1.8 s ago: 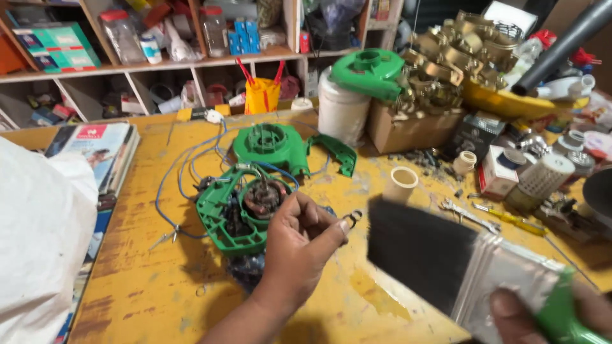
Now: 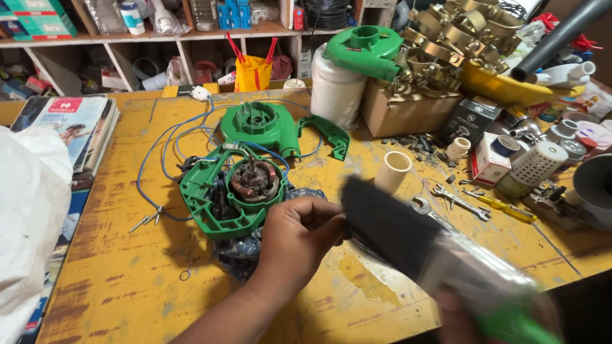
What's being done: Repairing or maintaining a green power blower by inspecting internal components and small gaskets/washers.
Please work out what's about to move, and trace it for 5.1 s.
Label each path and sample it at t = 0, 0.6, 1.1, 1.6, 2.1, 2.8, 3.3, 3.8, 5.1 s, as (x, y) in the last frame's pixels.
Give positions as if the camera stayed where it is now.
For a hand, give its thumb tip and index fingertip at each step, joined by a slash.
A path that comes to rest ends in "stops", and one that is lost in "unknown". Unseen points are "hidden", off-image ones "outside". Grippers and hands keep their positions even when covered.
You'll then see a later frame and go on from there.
wide paintbrush with green handle: (464, 270) (449, 275) (482, 266) (498, 294) (460, 272) (481, 269) (458, 260) (449, 256) (475, 234)
right hand: (435, 283)/(480, 260) (470, 290)/(474, 266) (461, 276)/(493, 257) (496, 302)/(528, 273) (441, 285)/(473, 251) (463, 285)/(490, 254) (446, 284)/(472, 250) (440, 275)/(472, 240) (438, 246)/(461, 221)

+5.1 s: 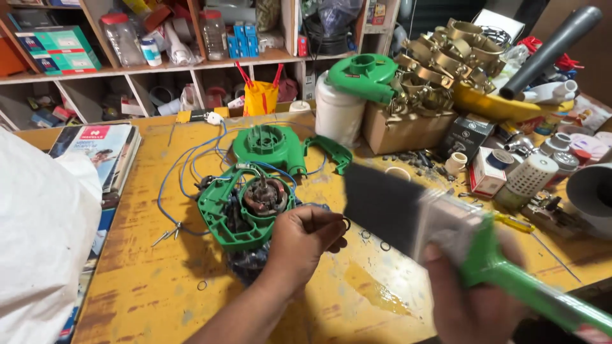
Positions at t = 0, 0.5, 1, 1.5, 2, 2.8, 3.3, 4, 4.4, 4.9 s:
wide paintbrush with green handle: (459, 237) (431, 258) (422, 267) (448, 271) (547, 241) (455, 247) stops
small black ring washer: (344, 224) (342, 222) (341, 219) (339, 217) (329, 205) hidden hidden hidden hidden hidden
left hand: (340, 226)/(339, 227) (339, 226)/(339, 224) (332, 220)/(333, 217) (333, 218)/(333, 215) (325, 208)/(325, 205) (285, 227)/(283, 223) (271, 320)/(276, 314) outside/(272, 335) outside/(274, 334) outside
right hand: (430, 250)/(449, 228) (416, 274)/(445, 251) (418, 285)/(445, 260) (436, 281)/(459, 258) (546, 261)/(576, 238) (464, 239)/(463, 231) (356, 270)/(360, 253) (302, 309)/(282, 295) (303, 311)/(286, 294) (304, 303)/(285, 286)

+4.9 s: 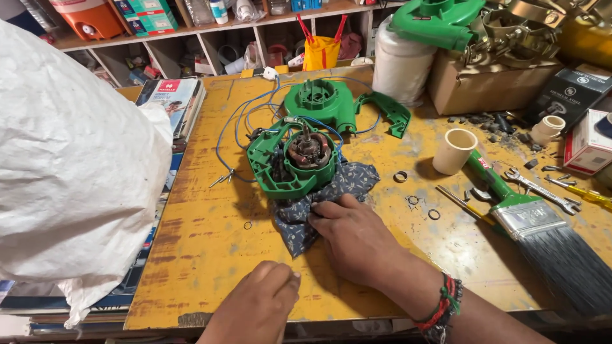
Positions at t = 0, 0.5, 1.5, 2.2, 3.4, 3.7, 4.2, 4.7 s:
small black ring washer: hidden hidden hidden (319, 113) (348, 151) (349, 156) (351, 165) (352, 168)
left hand: (288, 307)/(295, 284) (287, 240)/(289, 223) (296, 256)/(293, 232) (306, 124)/(296, 100) (336, 147)/(338, 147) (338, 152)/(336, 150) (341, 159)/(336, 154) (340, 164)/(337, 159)
right hand: (330, 237)/(313, 220) (329, 239)/(313, 219) (327, 240)/(313, 220) (341, 129)/(333, 119) (365, 157)/(357, 151) (366, 162)/(358, 154) (367, 174)/(362, 167) (369, 174)/(360, 167)

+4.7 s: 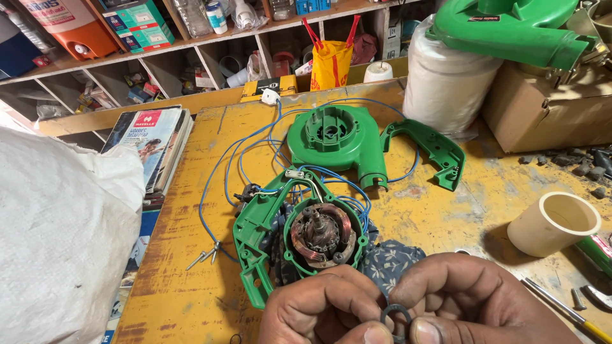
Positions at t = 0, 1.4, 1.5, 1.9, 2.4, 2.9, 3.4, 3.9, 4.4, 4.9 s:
small black ring washer: (396, 320) (393, 326) (393, 326) (389, 323) (392, 325) (399, 330) (396, 310) (402, 301) (402, 309) (410, 328)
left hand: (378, 328)/(372, 319) (377, 334)/(371, 325) (377, 333)/(371, 324) (374, 329)/(371, 326) (377, 327)/(379, 328) (374, 325)/(381, 330) (383, 319)/(378, 313) (384, 310)/(393, 310) (384, 324)/(393, 317) (383, 334)/(398, 325)
right hand: (423, 324)/(405, 299) (423, 334)/(395, 307) (422, 334)/(397, 306) (416, 333)/(389, 300) (415, 334)/(393, 304) (417, 333)/(402, 304) (409, 324)/(415, 319) (432, 305)/(420, 311) (433, 310)/(422, 320) (441, 321)/(435, 340)

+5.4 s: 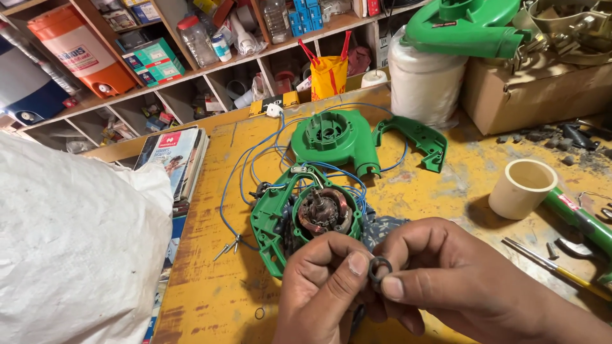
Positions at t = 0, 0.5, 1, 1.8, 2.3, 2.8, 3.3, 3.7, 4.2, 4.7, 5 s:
small black ring washer: (380, 270) (381, 279) (384, 283) (384, 287) (382, 289) (382, 290) (382, 291) stops
left hand: (357, 256)/(368, 264) (361, 259)/(366, 272) (362, 260)/(367, 274) (367, 264)/(364, 275) (364, 264)/(362, 275) (363, 265)/(363, 277) (364, 268)/(361, 275) (363, 269)/(362, 275) stops
right hand: (393, 283)/(394, 290) (394, 297)/(395, 288) (398, 307)/(394, 291) (397, 308)/(392, 290) (395, 309)/(392, 289) (394, 309)/(391, 294) (395, 308)/(391, 295) (394, 309)/(390, 294) (392, 308)/(391, 301) (390, 310)/(392, 304) (394, 314)/(398, 308)

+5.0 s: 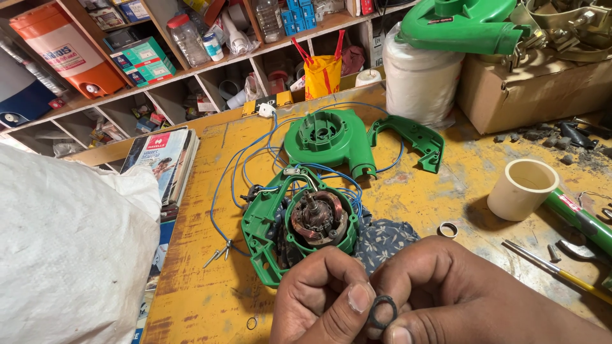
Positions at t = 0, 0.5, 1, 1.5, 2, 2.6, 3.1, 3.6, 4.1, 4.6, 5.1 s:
small black ring washer: (382, 311) (381, 313) (381, 309) (378, 306) (379, 306) (378, 297) (385, 287) (376, 294) (385, 301) (389, 309) (391, 315)
left hand: (362, 287)/(359, 292) (363, 290)/(357, 294) (358, 290)/(358, 291) (354, 289)/(362, 275) (355, 289)/(366, 284) (357, 296)/(370, 274) (390, 308)/(375, 269) (397, 312)/(368, 281) (402, 322)/(370, 287) (403, 335)/(373, 293) (379, 331)/(371, 301)
right hand: (396, 332)/(400, 325) (398, 332)/(402, 320) (396, 326)/(397, 322) (396, 317)/(393, 298) (396, 316)/(392, 301) (400, 307)/(392, 290) (402, 268)/(396, 275) (400, 282)/(388, 286) (403, 295)/(407, 294) (410, 304)/(415, 307) (412, 308)/(410, 309)

